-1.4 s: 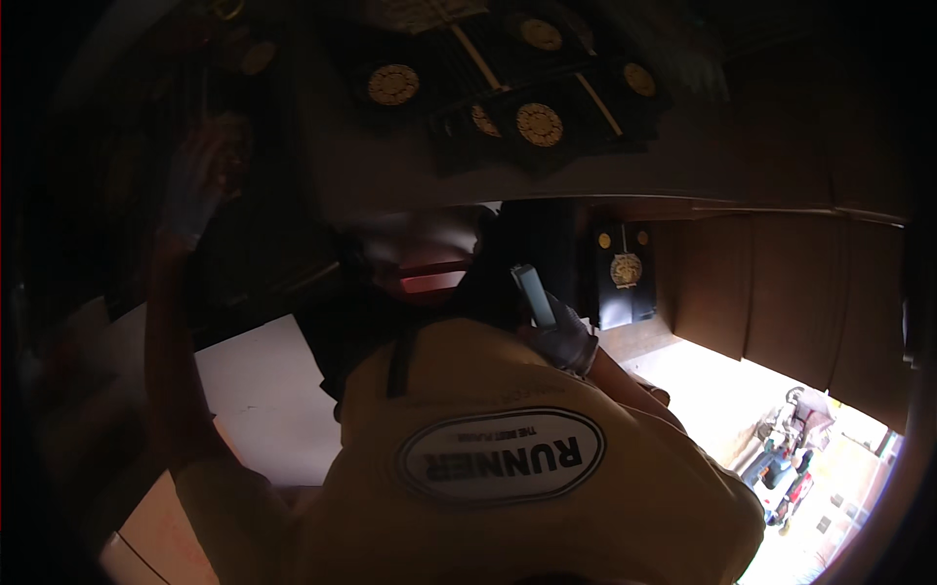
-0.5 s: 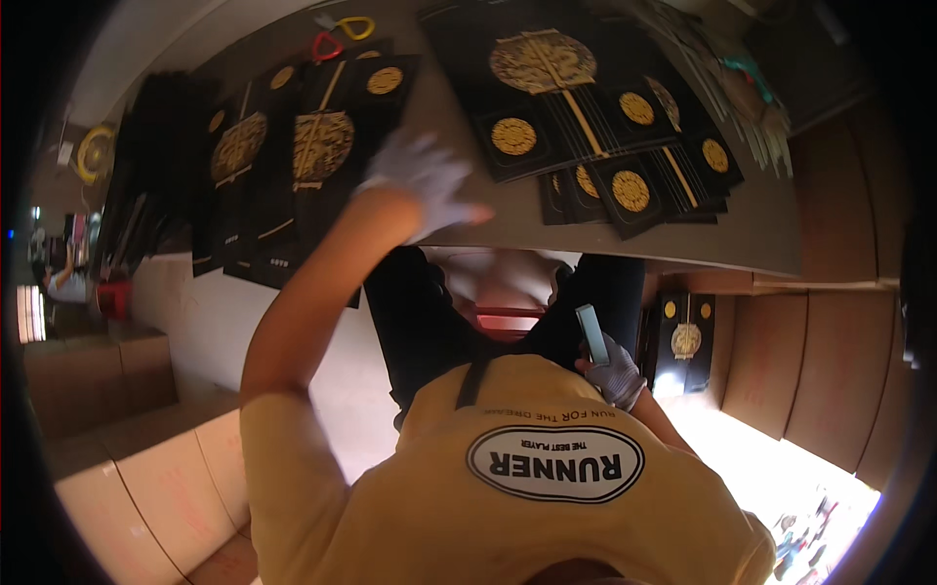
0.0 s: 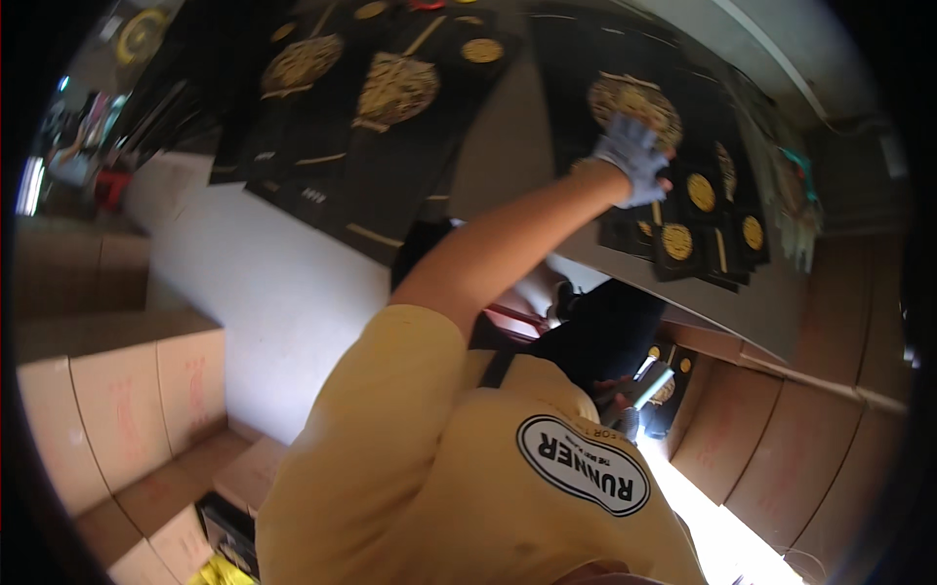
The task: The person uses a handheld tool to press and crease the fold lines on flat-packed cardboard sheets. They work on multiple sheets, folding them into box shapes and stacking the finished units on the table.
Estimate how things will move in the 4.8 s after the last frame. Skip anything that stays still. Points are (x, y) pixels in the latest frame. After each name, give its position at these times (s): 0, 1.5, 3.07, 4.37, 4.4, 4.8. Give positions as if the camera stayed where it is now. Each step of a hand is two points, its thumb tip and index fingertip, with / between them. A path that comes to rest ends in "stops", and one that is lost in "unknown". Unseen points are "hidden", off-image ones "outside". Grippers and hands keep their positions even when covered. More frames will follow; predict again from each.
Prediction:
light blue stapler: (649, 386) (614, 351) (652, 355) (797, 346) (801, 348) (675, 350)
black and gold cardboard sheet: (634, 114) (649, 143) (644, 208) (651, 231) (652, 230) (615, 131)
left hand: (666, 182)/(666, 144) (628, 157)/(641, 122) (669, 247)/(680, 202) (642, 263)/(669, 246) (644, 261)/(670, 242) (643, 159)/(631, 117)
right hand: (619, 397)/(619, 378) (586, 370)/(594, 351) (620, 387)/(623, 365) (778, 339)/(777, 322) (775, 340)/(775, 322) (644, 367)/(645, 347)

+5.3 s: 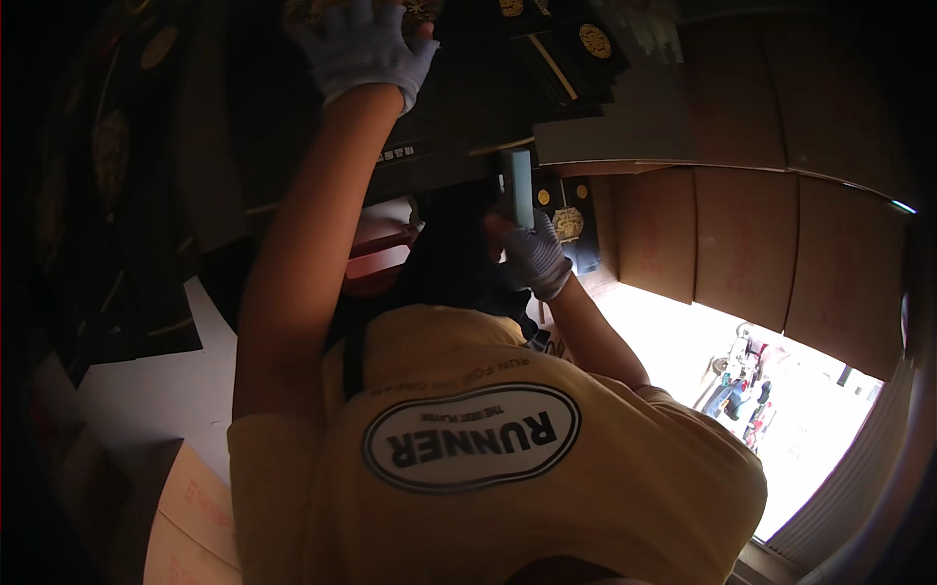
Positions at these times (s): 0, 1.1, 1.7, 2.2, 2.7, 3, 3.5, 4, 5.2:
light blue stapler: (518, 190) (509, 187) (530, 187) (442, 237) (467, 240) (500, 227) (480, 236) (475, 252) (479, 244)
black and gold cardboard sheet: (366, 29) (367, 26) (420, 54) (430, 65) (386, 38) (344, 47) (144, 122) (135, 175) (60, 205)
left hand: (422, 30)/(385, 0) (426, 31)/outside (468, 27)/outside (470, 20)/outside (467, 36)/outside (387, 239)/(399, 172) (55, 326)/(46, 290) (318, 52)/outside (160, 111)/(132, 78)
right hand: (490, 230)/(488, 227) (481, 220)/(485, 231) (505, 240)/(496, 220) (429, 287)/(426, 275) (448, 289)/(444, 274) (475, 266)/(460, 256) (456, 273)/(448, 258) (457, 296)/(449, 271) (464, 284)/(454, 261)

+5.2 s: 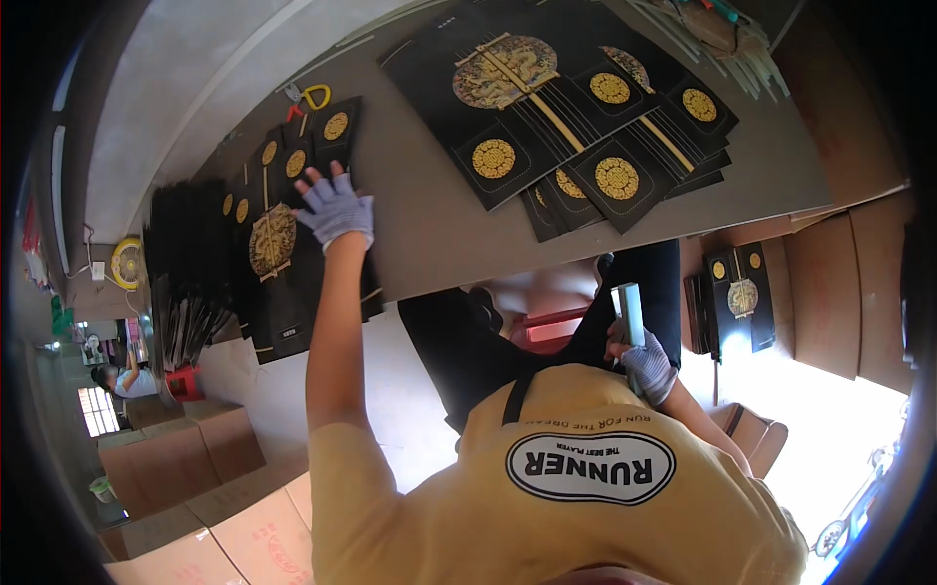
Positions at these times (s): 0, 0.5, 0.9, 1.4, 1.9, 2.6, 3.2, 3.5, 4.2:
light blue stapler: (630, 316) (608, 336) (638, 325) (636, 290) (641, 284) (659, 306) (636, 294) (658, 270) (566, 337)
black and gold cardboard sheet: (505, 73) (507, 71) (489, 159) (476, 187) (478, 199) (482, 208) (488, 206) (491, 204) hidden
left hand: (361, 194)/(332, 167) (558, 95)/(548, 46) (556, 205)/(551, 158) (542, 238)/(537, 188) (520, 266)/(505, 195) (533, 287)/(512, 204) unknown
right hand: (613, 351)/(609, 331) (599, 379)/(588, 347) (615, 364)/(617, 334) (613, 334)/(611, 306) (617, 331)/(614, 304) (637, 351)/(634, 321) (618, 330)/(622, 319) (640, 311)/(650, 318) (556, 371)/(568, 366)

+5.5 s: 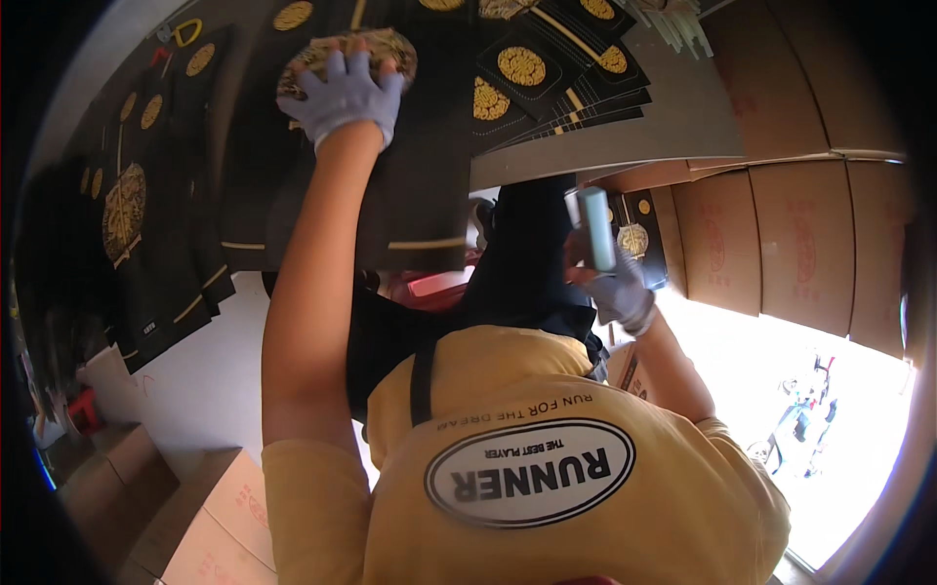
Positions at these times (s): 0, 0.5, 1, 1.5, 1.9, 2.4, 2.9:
light blue stapler: (596, 230) (496, 248) (548, 223) (580, 185) (526, 248) (509, 274) (527, 289)
black and gold cardboard sheet: (348, 95) (356, 94) (366, 102) (394, 104) (421, 110) (414, 102) (377, 141)
left hand: (393, 66)/(359, 38) (402, 48)/(354, 35) (403, 52)/(373, 23) (414, 50)/(381, 27) (414, 47)/(378, 21) (415, 45)/(382, 20) (360, 307)/(346, 290)
right hand: (573, 273)/(571, 239) (474, 298)/(469, 275) (523, 272)/(520, 248) (557, 230)/(562, 239) (521, 308)/(510, 282) (502, 315)/(503, 297) (514, 330)/(501, 284)

